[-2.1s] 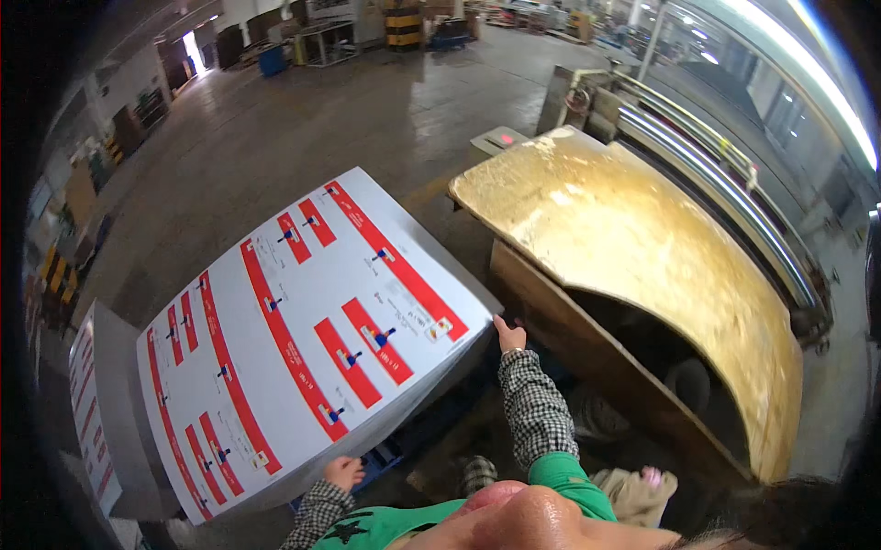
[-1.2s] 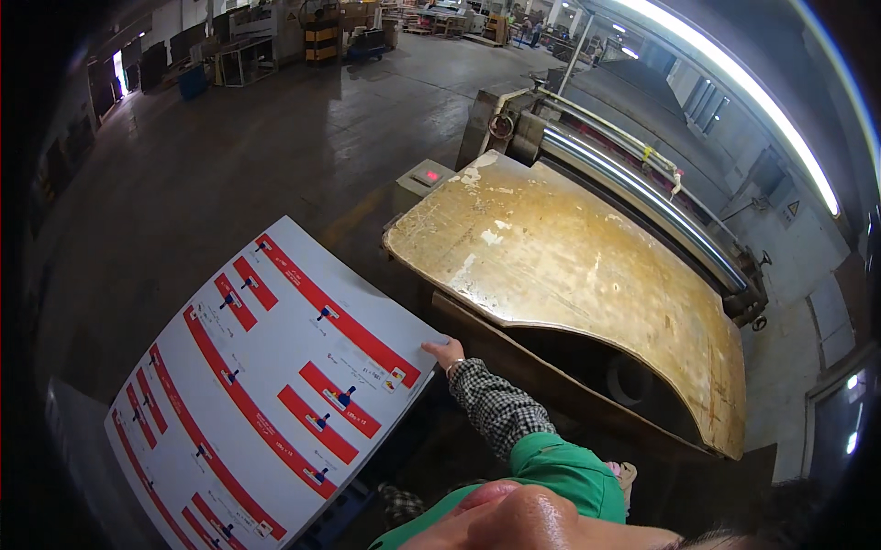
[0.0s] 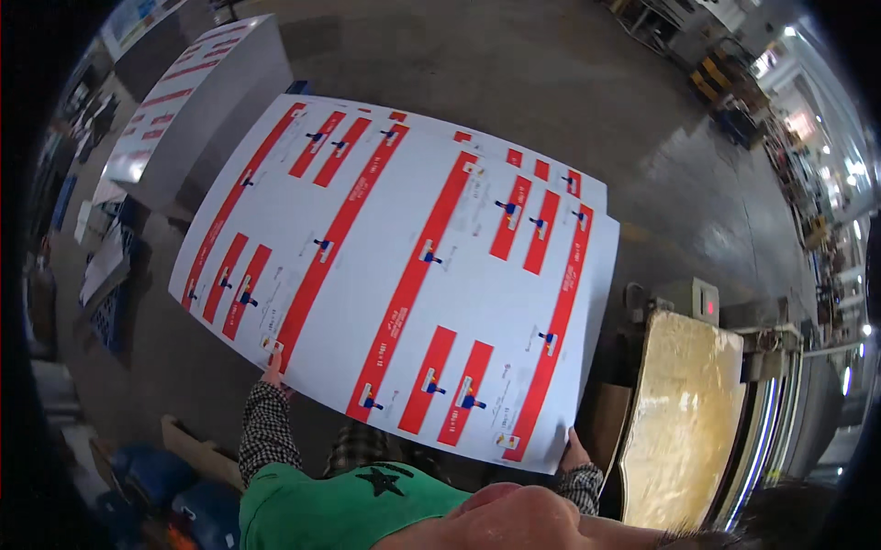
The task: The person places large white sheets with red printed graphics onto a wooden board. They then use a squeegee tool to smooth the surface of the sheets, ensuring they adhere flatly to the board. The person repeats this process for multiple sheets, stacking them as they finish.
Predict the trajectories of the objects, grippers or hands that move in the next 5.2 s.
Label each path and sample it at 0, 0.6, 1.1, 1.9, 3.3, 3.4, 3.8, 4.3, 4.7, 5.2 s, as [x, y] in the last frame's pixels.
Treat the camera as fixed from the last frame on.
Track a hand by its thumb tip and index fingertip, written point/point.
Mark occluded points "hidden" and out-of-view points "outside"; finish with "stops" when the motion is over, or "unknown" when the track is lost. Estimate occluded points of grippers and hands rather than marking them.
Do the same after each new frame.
batch of white sheets with red print: [385, 268] [356, 229] [362, 244] [380, 424] outside outside outside outside outside outside
left hand: [275, 356]/[286, 366] [188, 289]/[188, 299] [195, 215]/[196, 220] [142, 474]/[144, 444] [219, 405]/[240, 374] [219, 409]/[237, 375] [239, 411]/[245, 372] [263, 371]/[287, 360] [262, 334]/[286, 326] [254, 372]/[277, 360]
right hand: [561, 438]/[550, 441] [561, 420]/[566, 437] [556, 417]/[562, 442] outside outside outside outside outside outside outside

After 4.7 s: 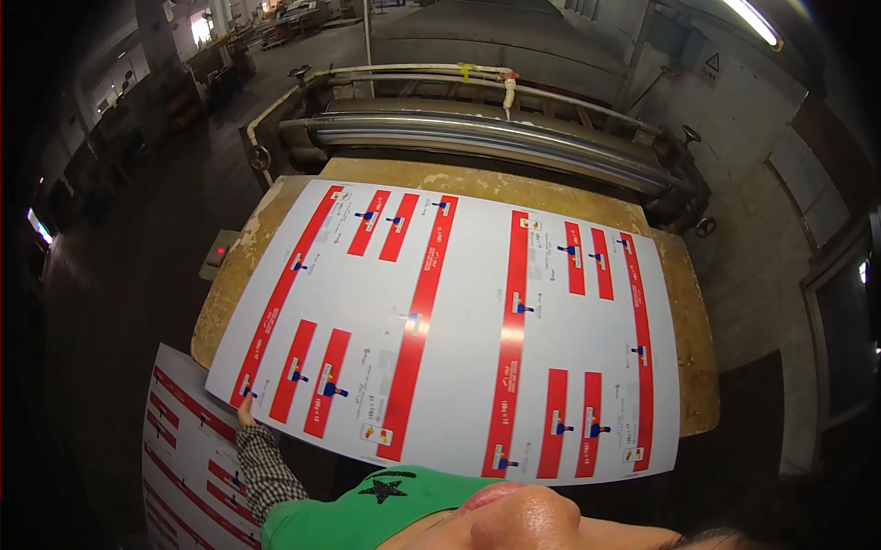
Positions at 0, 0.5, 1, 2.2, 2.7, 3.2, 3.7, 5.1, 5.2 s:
left hand: [248, 392]/[257, 387] [259, 402]/[269, 398] [262, 399]/[273, 397] [229, 379]/[225, 381] [205, 359]/[204, 361] [228, 363]/[215, 374] [210, 384]/[214, 391] [386, 452]/[389, 444] [386, 451]/[389, 441]
right hand: [667, 470]/[664, 481] [666, 456]/[665, 467] [678, 452]/[677, 461] [705, 427]/[699, 427] [711, 438]/[717, 436] [695, 441]/[704, 443] [702, 450]/[692, 455] [688, 448]/[670, 462] [687, 447]/[669, 462]

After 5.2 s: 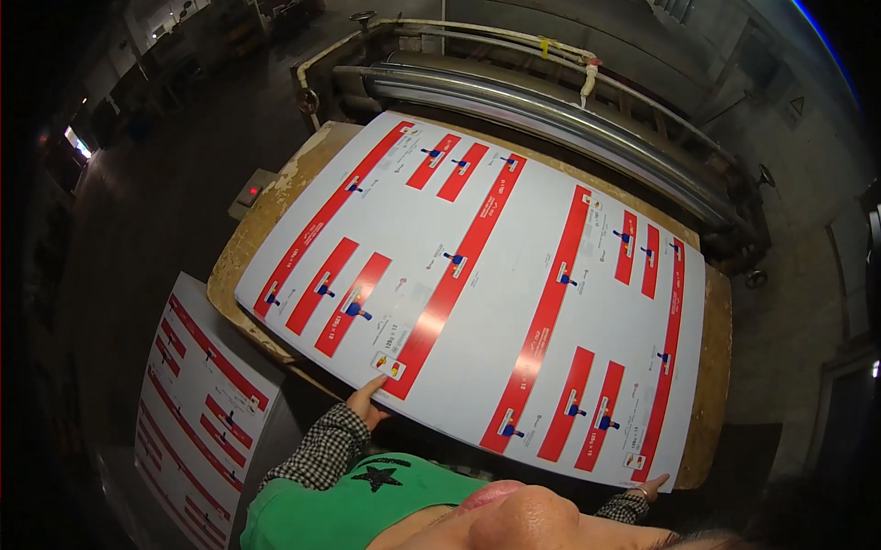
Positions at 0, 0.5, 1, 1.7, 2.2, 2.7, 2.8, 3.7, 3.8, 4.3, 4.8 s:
batch of white sheets with red print: [504, 278] [506, 284] [500, 277] [514, 284] [504, 285] [502, 283] [502, 286] [418, 373] [428, 387] [477, 329] [436, 387]
white sheet with red print: hidden hidden hidden hidden hidden hidden hidden [492, 279] [498, 281] [532, 229] hidden
left hand: [385, 378]/[389, 372] [380, 382]/[389, 383] [382, 374]/[389, 366] [394, 357]/[403, 353] [386, 359]/[386, 358] [383, 366]/[386, 359] [392, 368]/[393, 362] [385, 379]/[395, 384] [388, 377]/[393, 379] [395, 371]/[401, 368] [391, 379]/[395, 379]
right hand: [671, 467]/[648, 480] [674, 470]/[649, 487] [674, 466]/[649, 478] [683, 467]/[663, 475] [673, 461]/[651, 470] [666, 458]/[660, 463] [623, 427]/[621, 430] [452, 408]/[463, 403] [451, 409]/[462, 405] [473, 342]/[486, 333] [467, 396]/[466, 390]

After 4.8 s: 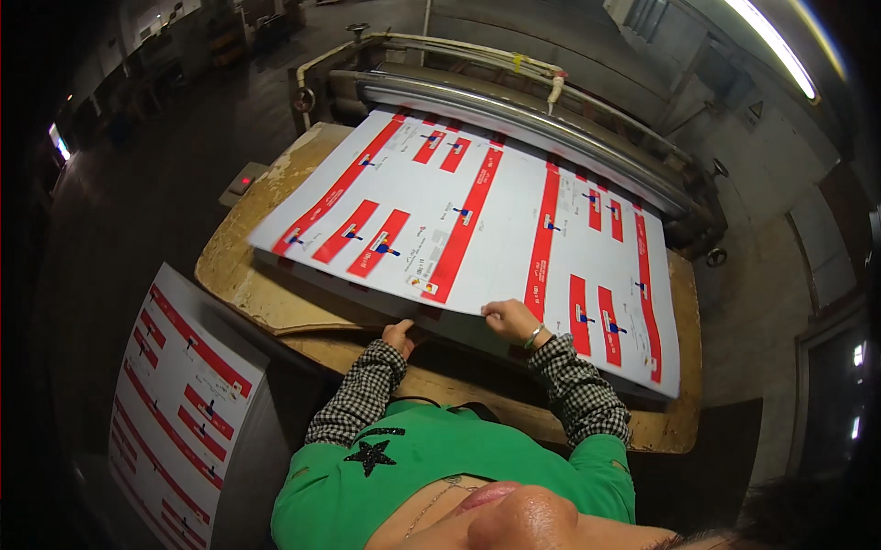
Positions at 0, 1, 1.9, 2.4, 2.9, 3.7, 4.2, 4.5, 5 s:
batch of white sheets with red print: [454, 323] [500, 239] [467, 325] [504, 233] [457, 333] [503, 231] [455, 340] [463, 325] [499, 236]
white sheet with red print: [507, 223] [519, 170] hidden hidden hidden hidden hidden hidden hidden
white sheet with red print: hidden hidden [512, 203] [525, 161] hidden hidden hidden hidden hidden
white sheet with red print: hidden hidden hidden hidden [509, 223] [523, 167] hidden hidden hidden
white sheet with red print: hidden hidden hidden hidden hidden hidden [509, 227] [506, 205] [521, 168]
right hand: [489, 316]/[486, 314] [466, 351]/[466, 308] [482, 306]/[483, 295] [481, 352]/[473, 313] [489, 335]/[485, 322] [481, 350]/[474, 317] [490, 337]/[486, 324] [489, 309]/[491, 300] [474, 342]/[471, 321]

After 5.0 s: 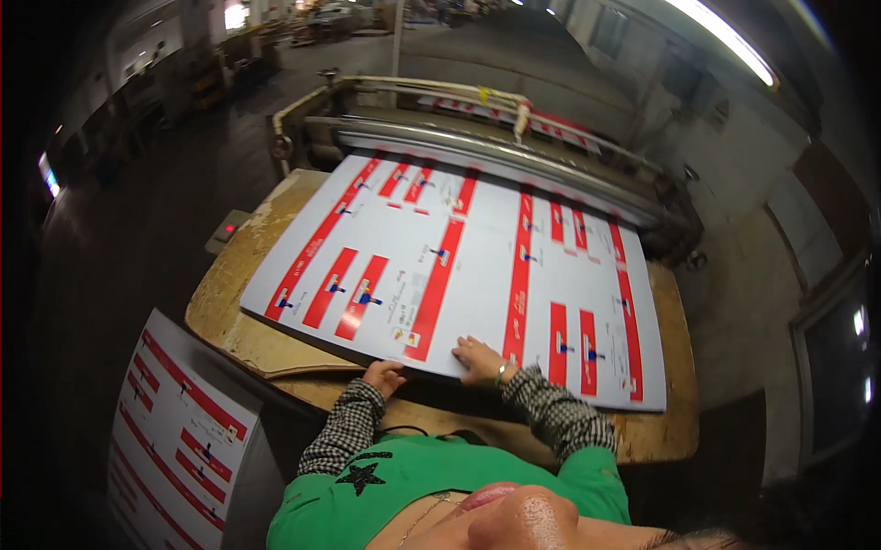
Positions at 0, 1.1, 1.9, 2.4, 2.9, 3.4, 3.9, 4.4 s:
batch of white sheets with red print: [479, 272] [477, 279] [444, 375] [485, 291] [447, 395] [472, 362] [441, 410] [458, 430]
white sheet with red print: hidden hidden [470, 264] [499, 225] hidden hidden hidden hidden
white sheet with red print: hidden hidden hidden hidden [497, 286] [517, 290] hidden hidden
white sheet with red print: hidden hidden hidden hidden hidden hidden [497, 342] [514, 322]
left hand: [396, 365]/[400, 360] [402, 359]/[407, 355] [402, 363]/[408, 364] [422, 377]/[426, 372] [414, 381]/[422, 378] [419, 407]/[420, 393] [418, 410]/[422, 412] [411, 412]/[419, 409]
right hand: [464, 376]/[459, 356] [460, 388]/[458, 347] [476, 357]/[479, 349] [477, 407]/[472, 369] [482, 395]/[478, 382] [478, 384]/[486, 369] [495, 425]/[492, 411] [482, 431]/[483, 414]

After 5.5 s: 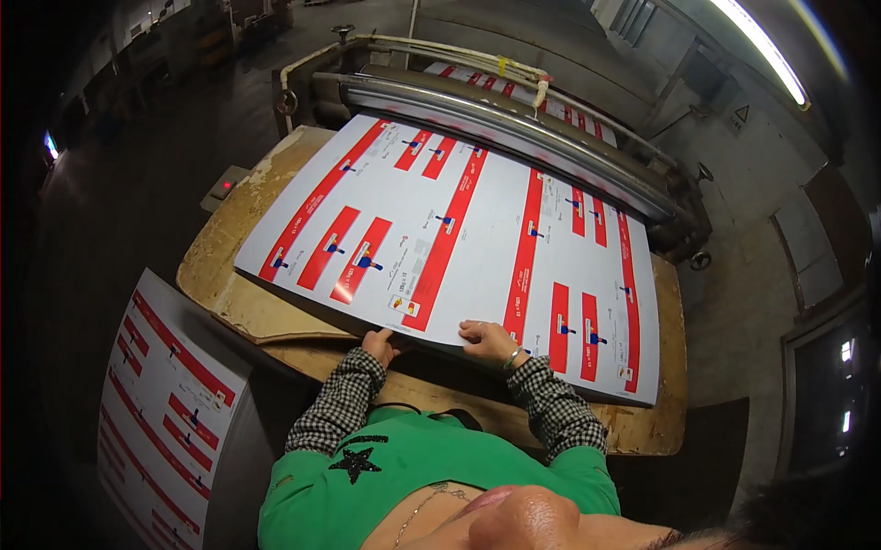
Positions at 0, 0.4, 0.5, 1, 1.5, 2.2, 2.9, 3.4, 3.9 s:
batch of white sheets with red print: [440, 351] [457, 298] [465, 283] [438, 347] [440, 349] [429, 350] [452, 315] [419, 363] [414, 371]
white sheet with red print: [486, 236] [493, 217] [501, 209] hidden hidden hidden hidden hidden hidden
white sheet with red print: hidden hidden hidden [478, 256] [490, 237] hidden hidden hidden hidden
white sheet with red print: hidden hidden hidden hidden hidden [477, 256] [502, 240] hidden hidden
left hand: [389, 329]/[394, 333] [386, 342]/[390, 340] [386, 341]/[390, 338] [381, 340]/[388, 341] [387, 338]/[392, 338] [385, 342]/[393, 340] [383, 339]/[384, 339] [370, 346]/[375, 341] [370, 344]/[376, 341]
right hand: [467, 345]/[461, 331] [456, 318]/[464, 305] [441, 344]/[448, 318] [460, 346]/[461, 341] [461, 328]/[462, 318] [460, 347]/[464, 343] [449, 324]/[454, 316] [442, 363]/[443, 356] [438, 369]/[437, 363]

